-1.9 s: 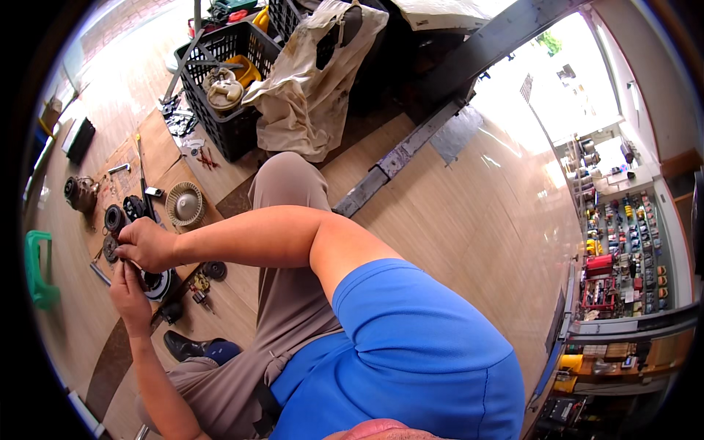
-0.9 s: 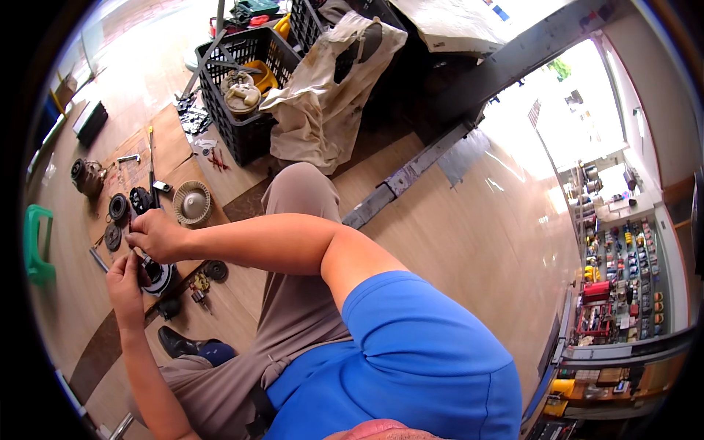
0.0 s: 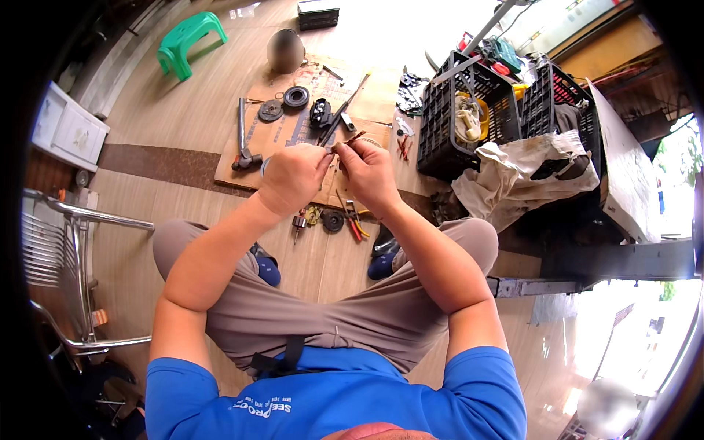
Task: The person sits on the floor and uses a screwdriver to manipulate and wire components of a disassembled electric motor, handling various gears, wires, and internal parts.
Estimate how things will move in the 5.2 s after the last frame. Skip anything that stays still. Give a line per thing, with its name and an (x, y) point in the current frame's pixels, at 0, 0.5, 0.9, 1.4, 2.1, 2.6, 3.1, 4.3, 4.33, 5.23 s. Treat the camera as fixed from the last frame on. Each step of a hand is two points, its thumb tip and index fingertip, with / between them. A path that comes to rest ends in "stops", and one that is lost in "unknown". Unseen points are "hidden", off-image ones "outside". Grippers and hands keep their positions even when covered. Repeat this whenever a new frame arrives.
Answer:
twisted red and black wire piece: (347, 142) (348, 138) (348, 140) (350, 136) (350, 137) (349, 134) (350, 136) (345, 139) (344, 139) (325, 157)
left hand: (329, 158)/(322, 158) (331, 154)/(333, 166) (332, 152)/(323, 150) (331, 150)/(336, 162) (336, 156)/(338, 163) (335, 159)/(335, 163) (333, 157)/(338, 165) (328, 158)/(327, 159) (326, 152)/(328, 152) (326, 146)/(330, 147)
right hand: (339, 148)/(335, 155) (340, 144)/(334, 155) (342, 142)/(338, 155) (344, 141)/(337, 150) (344, 143)/(337, 150) (347, 140)/(337, 147) (343, 143)/(337, 149) (342, 144)/(336, 156) (339, 148)/(335, 161) (322, 174)/(321, 171)

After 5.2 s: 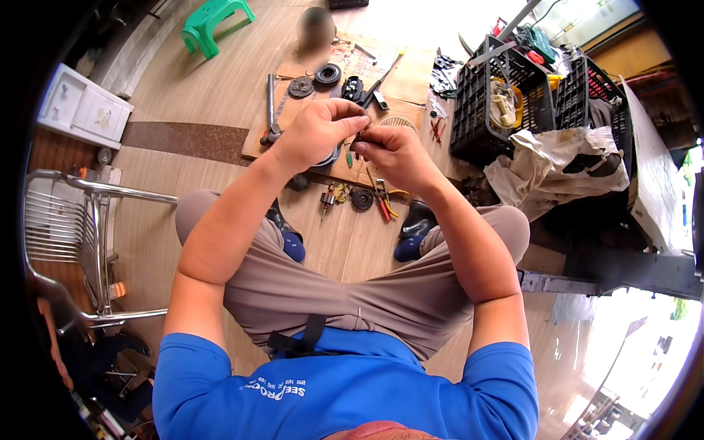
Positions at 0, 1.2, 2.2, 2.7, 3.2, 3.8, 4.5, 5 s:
left hand: (361, 120)/(365, 121) (359, 121)/(359, 120) (361, 116)/(360, 114) (362, 120)/(358, 119) (357, 117)/(362, 117) (363, 116)/(365, 116) (357, 112)/(351, 111) (358, 119)/(363, 119)

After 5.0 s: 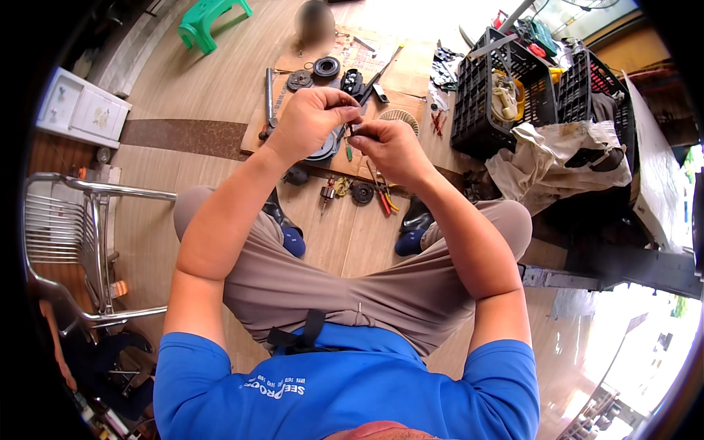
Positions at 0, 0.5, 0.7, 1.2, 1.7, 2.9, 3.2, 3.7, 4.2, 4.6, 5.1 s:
twisted red and black wire piece: (351, 126) (353, 129) (358, 122) (351, 123) (353, 123) (356, 124) (356, 124) (359, 124) (358, 124) (357, 123) (364, 108)
right hand: (353, 141)/(353, 140) (355, 140)/(358, 137) (355, 143)/(356, 143) (354, 141)/(355, 136) (352, 140)/(352, 139) (355, 142)/(352, 140) (351, 145)/(350, 139) (352, 140)/(357, 141) (351, 137)/(356, 139) (351, 134)/(357, 135) (371, 116)/(368, 107)

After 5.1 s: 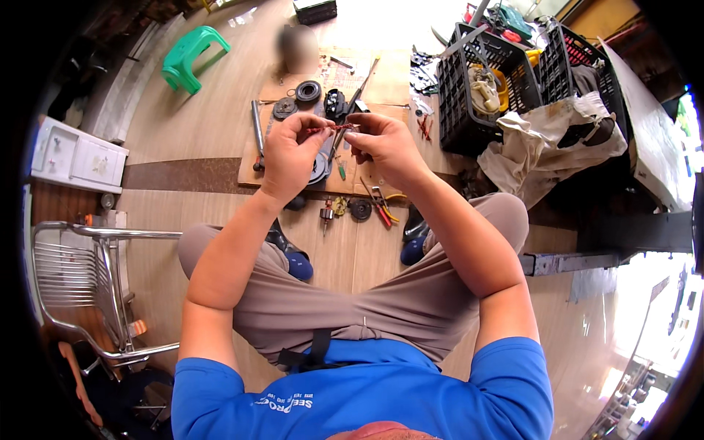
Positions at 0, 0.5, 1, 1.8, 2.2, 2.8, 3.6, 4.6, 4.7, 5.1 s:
left hand: (326, 131)/(326, 128) (328, 134)/(326, 129) (340, 136)/(337, 132) (340, 135)/(345, 148) (338, 133)/(343, 148) (331, 141)/(330, 138) (325, 133)/(328, 138) (328, 139)/(331, 137) (325, 138)/(327, 137) (324, 146)/(333, 155)
right hand: (347, 135)/(344, 126) (361, 120)/(351, 122) (356, 122)/(350, 126) (355, 121)/(349, 122) (359, 126)/(351, 125) (353, 119)/(346, 120) (343, 119)/(346, 117) (336, 122)/(347, 123) (334, 125)/(346, 125) (336, 130)/(341, 125)

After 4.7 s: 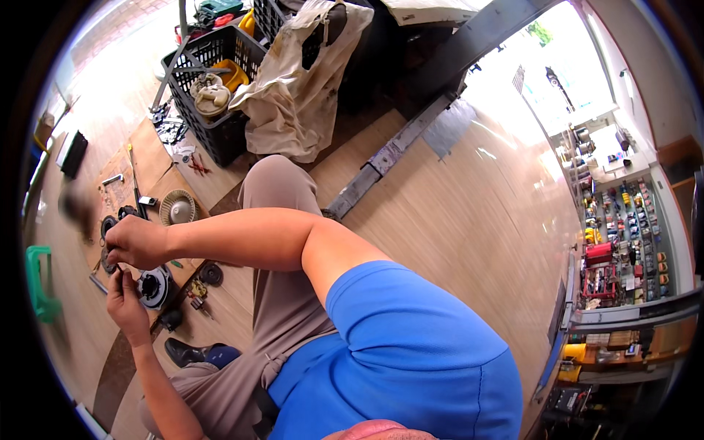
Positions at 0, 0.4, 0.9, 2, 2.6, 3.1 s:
left hand: (125, 270)/(127, 267) (123, 282)/(133, 281) (129, 269)/(133, 268) (126, 271)/(132, 273) (126, 274)/(137, 276) (131, 272)/(138, 274)

